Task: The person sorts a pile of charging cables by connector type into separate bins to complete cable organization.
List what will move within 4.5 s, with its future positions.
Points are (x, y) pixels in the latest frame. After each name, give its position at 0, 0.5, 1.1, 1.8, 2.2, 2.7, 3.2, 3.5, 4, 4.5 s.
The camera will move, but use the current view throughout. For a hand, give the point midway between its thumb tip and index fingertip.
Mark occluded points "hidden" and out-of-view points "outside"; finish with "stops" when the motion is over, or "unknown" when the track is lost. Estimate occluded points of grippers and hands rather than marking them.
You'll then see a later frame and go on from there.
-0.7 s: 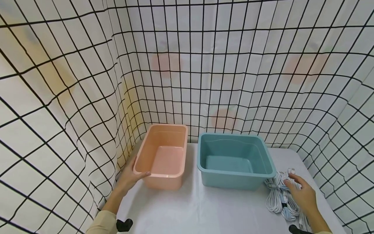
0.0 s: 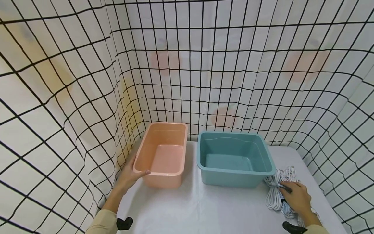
small light-blue bundled cable: (281, 187) (283, 185) (290, 175) (289, 156) (270, 143) (248, 133) (226, 125) (212, 125) (193, 123) (177, 121)
right hand: (281, 184) (283, 182) (291, 173) (289, 155) (271, 141) (250, 132) (228, 126) (214, 125) (196, 123) (179, 121)

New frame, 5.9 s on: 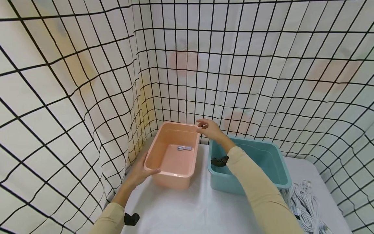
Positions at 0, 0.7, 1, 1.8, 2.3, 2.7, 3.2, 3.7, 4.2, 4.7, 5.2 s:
right hand: (198, 126) (210, 126) (213, 130) (234, 137) (256, 140) (275, 148) (299, 165) (313, 181) (312, 201) (301, 221) (307, 219)

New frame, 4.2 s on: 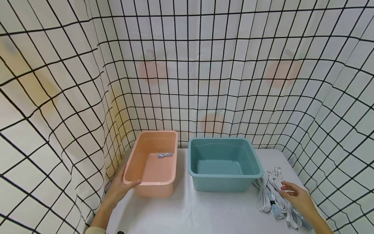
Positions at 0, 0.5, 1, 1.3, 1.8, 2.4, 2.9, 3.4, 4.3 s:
light-blue cable with black strap: (273, 202) (272, 203) (273, 198) (276, 195) (281, 186) (280, 166) (261, 151) (247, 144) (227, 140)
right hand: (281, 185) (275, 205) (279, 202) (282, 197) (289, 187) (286, 167) (268, 151) (254, 143) (234, 139)

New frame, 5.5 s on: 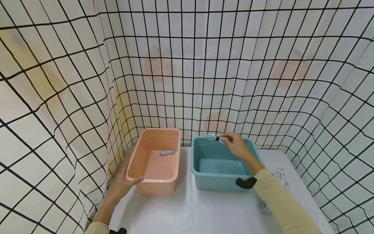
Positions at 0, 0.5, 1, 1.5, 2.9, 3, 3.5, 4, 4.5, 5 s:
light-blue cable with black strap: (217, 138) (210, 138) (200, 139) (192, 139) (172, 134) (170, 133) (168, 160) stops
right hand: (224, 137) (216, 137) (205, 138) (198, 138) (177, 132) (175, 131) (173, 130) (176, 130) (183, 130) (188, 129)

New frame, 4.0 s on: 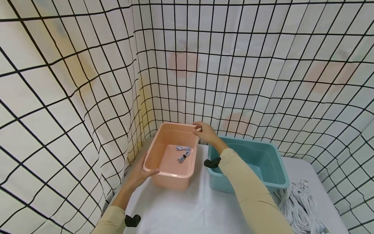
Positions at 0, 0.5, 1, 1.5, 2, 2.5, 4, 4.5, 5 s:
right hand: (195, 127) (202, 128) (207, 128) (215, 127) (221, 127) (228, 127) (262, 137) (275, 151) (285, 161)

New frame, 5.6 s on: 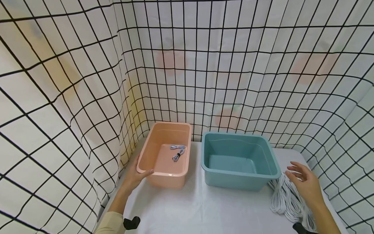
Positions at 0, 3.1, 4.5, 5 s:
light-blue cable with silver connectors: (312, 220) hidden (299, 183) (286, 174)

